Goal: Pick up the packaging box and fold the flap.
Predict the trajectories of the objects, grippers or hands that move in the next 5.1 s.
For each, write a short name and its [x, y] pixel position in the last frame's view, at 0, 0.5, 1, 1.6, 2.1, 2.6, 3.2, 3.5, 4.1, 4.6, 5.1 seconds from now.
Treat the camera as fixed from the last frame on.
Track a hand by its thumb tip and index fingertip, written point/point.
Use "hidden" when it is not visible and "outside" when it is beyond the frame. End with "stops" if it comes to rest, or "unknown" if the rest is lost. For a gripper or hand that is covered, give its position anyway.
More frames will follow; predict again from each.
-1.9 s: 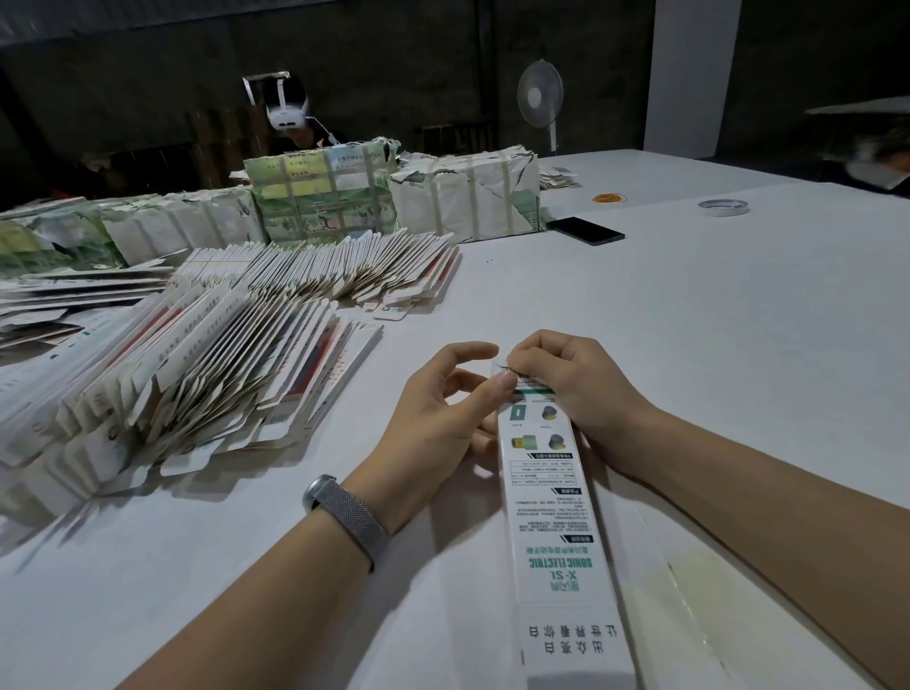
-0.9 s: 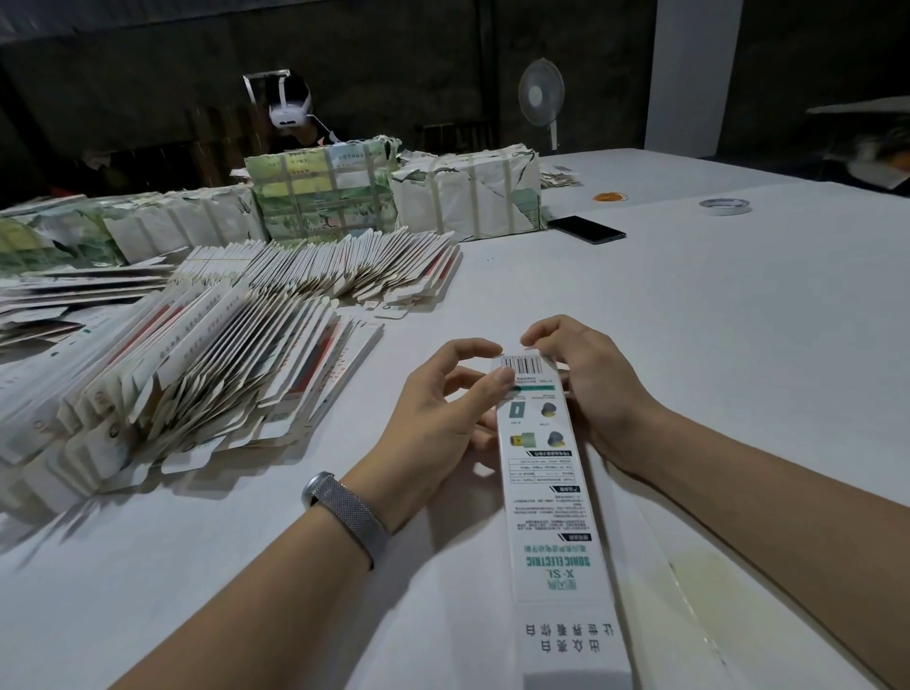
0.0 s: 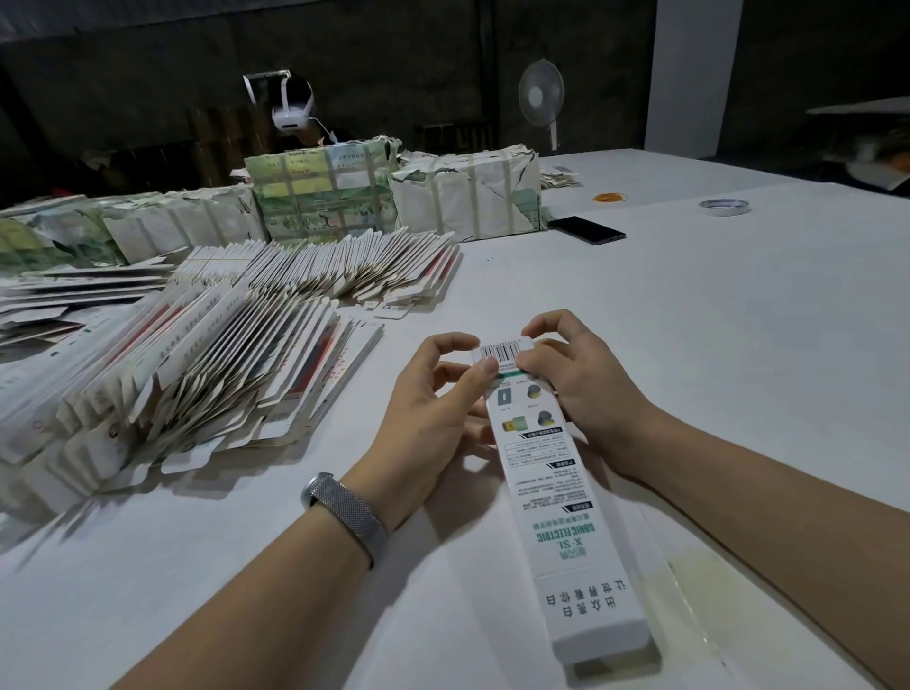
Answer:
white toothbrush packaging box: [550, 487] [547, 468] [540, 410] [873, 339] outside outside hidden hidden hidden hidden hidden
white toothbrush packaging box: hidden hidden hidden hidden hidden hidden hidden hidden [295, 367] [321, 332] [458, 338]
left hand: [490, 359]/[481, 348] [517, 377]/[497, 326] [497, 360]/[443, 321] [491, 369]/[485, 330] [492, 405]/[508, 398] [493, 392]/[519, 389] [360, 343]/[364, 296] [330, 384]/[319, 371] [281, 371]/[292, 374] [323, 307]/[313, 310] [423, 333]/[421, 318]
right hand: [517, 356]/[521, 342] [524, 329]/[532, 323] [491, 397]/[485, 332] [768, 340]/[759, 274] outside [711, 302]/[699, 285] [472, 358]/[458, 363] [473, 357]/[461, 362] [465, 364]/[453, 370] [465, 361]/[453, 367] [477, 314]/[494, 288]

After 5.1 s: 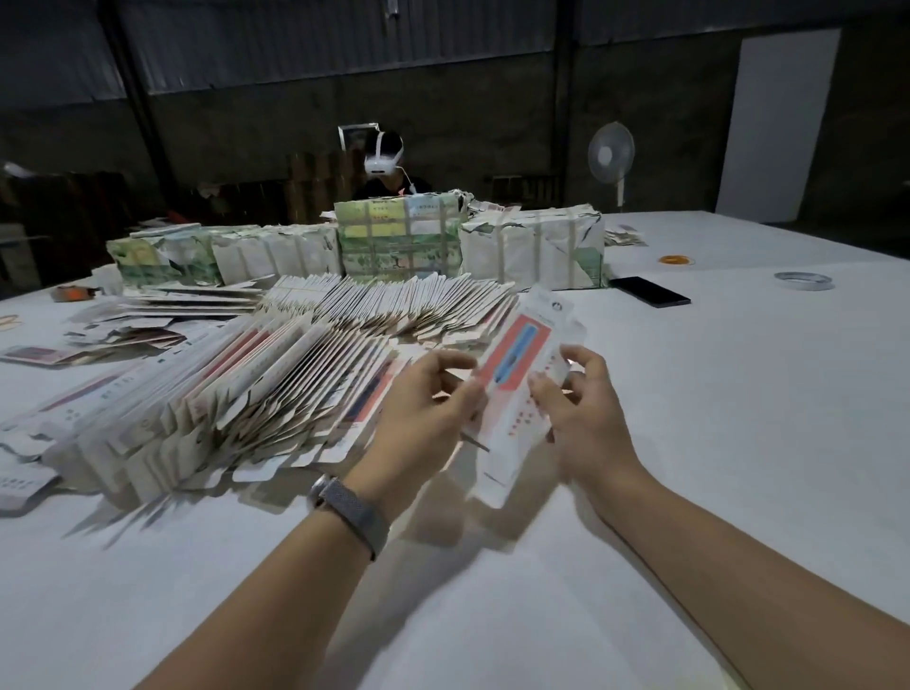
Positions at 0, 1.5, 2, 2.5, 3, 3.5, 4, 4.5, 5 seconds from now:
white toothbrush packaging box: [512, 391] [485, 444] [507, 448] [515, 456] [519, 464] [529, 485] [509, 492] [511, 495] [517, 495]
left hand: [479, 383]/[479, 368] [465, 374]/[515, 388] [484, 384]/[496, 359] [487, 373]/[486, 365] [470, 374]/[463, 349] [493, 384]/[505, 368] [488, 384]/[504, 365] [493, 387]/[514, 368] [488, 382]/[491, 361]
right hand: [533, 370]/[552, 347] [502, 387]/[500, 359] [516, 387]/[499, 361] [513, 389]/[490, 357] [516, 395]/[496, 358] [523, 383]/[508, 354] [524, 391]/[509, 374] [524, 386]/[516, 370] [523, 385]/[538, 358]

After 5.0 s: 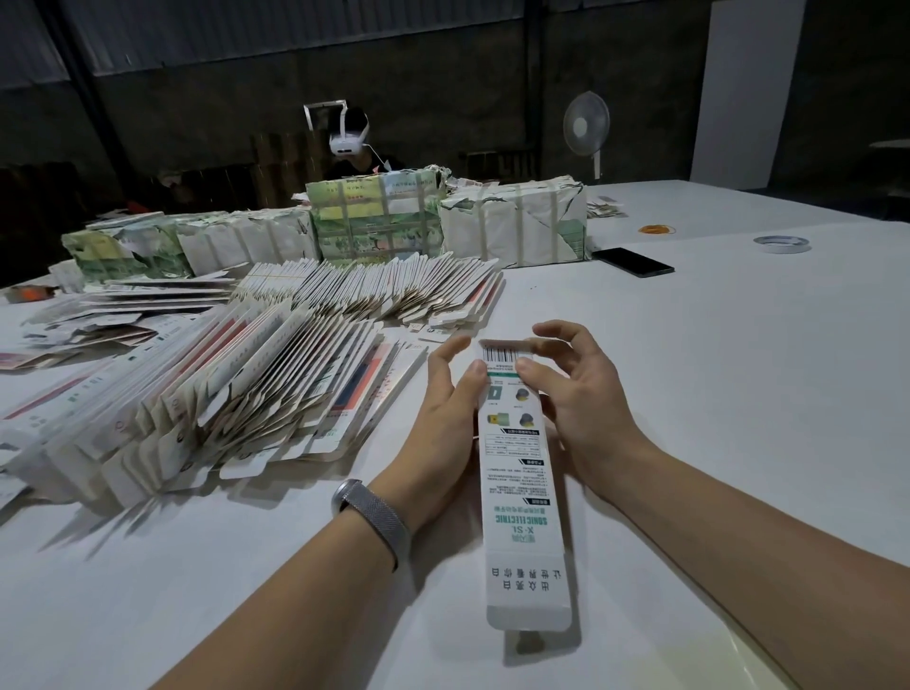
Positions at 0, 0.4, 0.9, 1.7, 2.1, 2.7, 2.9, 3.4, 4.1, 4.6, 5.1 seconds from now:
white toothbrush packaging box: [516, 472] [515, 473] [517, 474] [528, 481] [532, 492] [517, 491] [507, 486] [496, 487] [494, 493] stops
left hand: [480, 361]/[482, 338] [482, 360]/[490, 349] [479, 363]/[490, 346] [500, 371]/[505, 348] [511, 375]/[514, 347] [515, 377]/[520, 348] [514, 364]/[522, 340] [513, 383]/[524, 346] [511, 391]/[518, 343] [508, 393]/[527, 356] [499, 390]/[514, 359]
right hand: [516, 362]/[530, 333] [514, 361]/[519, 320] [506, 362]/[503, 344] [524, 342]/[520, 354] [530, 338]/[542, 368] [519, 359]/[535, 377] [519, 359]/[535, 375] [521, 362]/[523, 373] [527, 363]/[523, 371] [527, 367]/[528, 373] [509, 362]/[510, 366]

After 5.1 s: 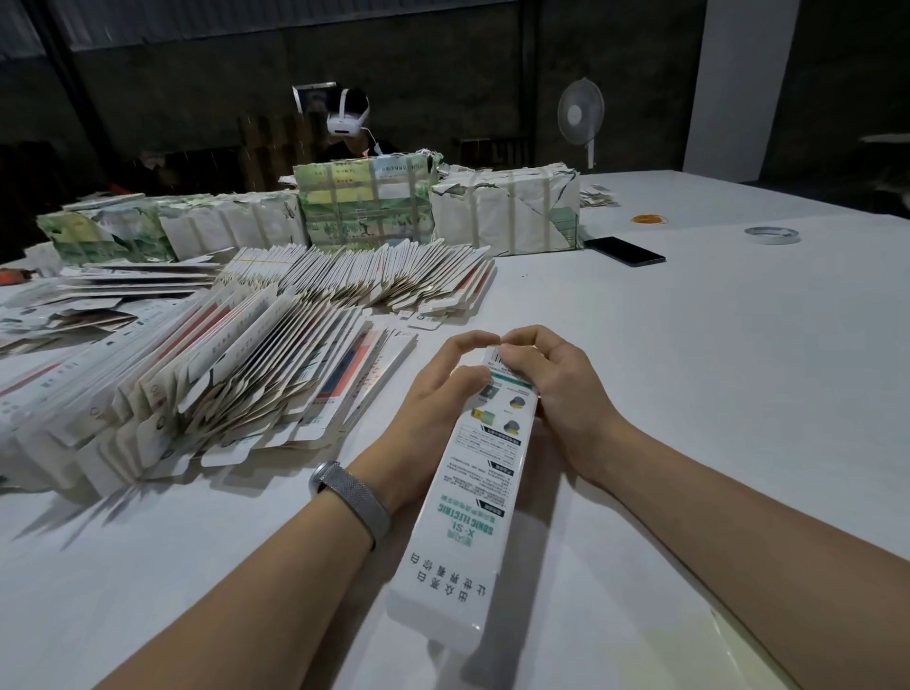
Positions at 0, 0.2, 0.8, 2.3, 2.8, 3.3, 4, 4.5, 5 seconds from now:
white toothbrush packaging box: [479, 481] [484, 468] [502, 465] hidden hidden outside hidden hidden hidden
left hand: [488, 376]/[504, 345] [474, 371]/[490, 341] [480, 363]/[488, 333] unknown
right hand: [499, 349]/[499, 352] [496, 344]/[506, 339] [502, 337]/[523, 343] unknown

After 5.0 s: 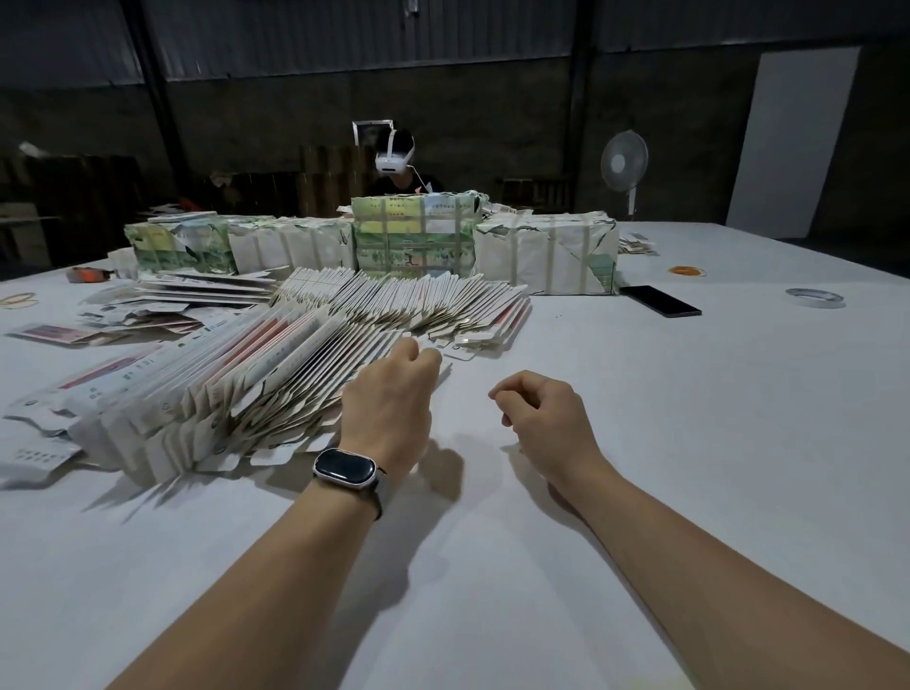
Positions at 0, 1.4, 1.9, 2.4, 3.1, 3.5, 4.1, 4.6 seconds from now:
white toothbrush packaging box: [391, 396] [506, 391] [505, 387] [505, 380] [495, 398] [495, 408] [506, 434] [510, 445]
left hand: [404, 377]/[419, 378] [492, 366]/[512, 356] [507, 366]/[518, 336] [503, 367]/[505, 339] [518, 392]/[479, 339] [482, 361]/[484, 360] [503, 374]/[502, 386] [500, 373]/[512, 397]
right hand: [501, 395]/[489, 403] [517, 357]/[524, 331] [494, 356]/[498, 342] [504, 359]/[492, 337] [509, 354]/[485, 355] [503, 361]/[482, 365] [507, 353]/[494, 352] [513, 371]/[501, 349]

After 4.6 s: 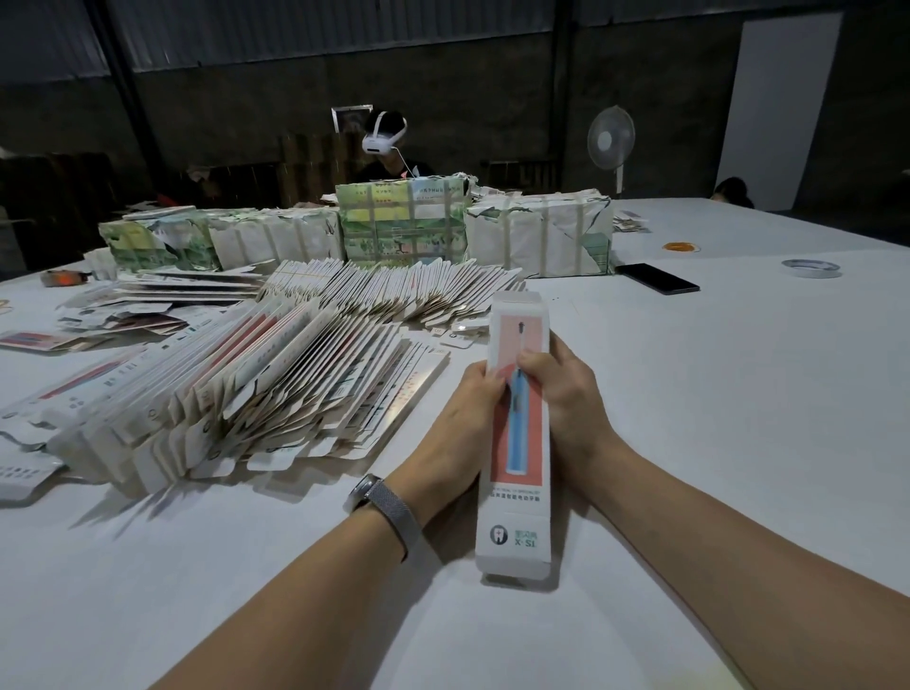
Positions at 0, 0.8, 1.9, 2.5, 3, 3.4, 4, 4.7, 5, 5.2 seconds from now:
white toothbrush packaging box: [518, 434] [499, 454] [505, 461] [509, 470] [511, 473] [514, 479] [518, 486] stops
left hand: [505, 361]/[516, 385] [472, 356]/[478, 336] [486, 363]/[480, 334] [495, 373]/[497, 348] [502, 373]/[505, 353] [505, 377]/[515, 356] [514, 386]/[517, 359] [526, 391]/[525, 354] stops
right hand: [517, 358]/[503, 335] [486, 364]/[497, 321] [505, 357]/[508, 342] [504, 353]/[505, 349] [504, 355]/[496, 354] [513, 354]/[503, 358] [517, 359]/[517, 369] stops

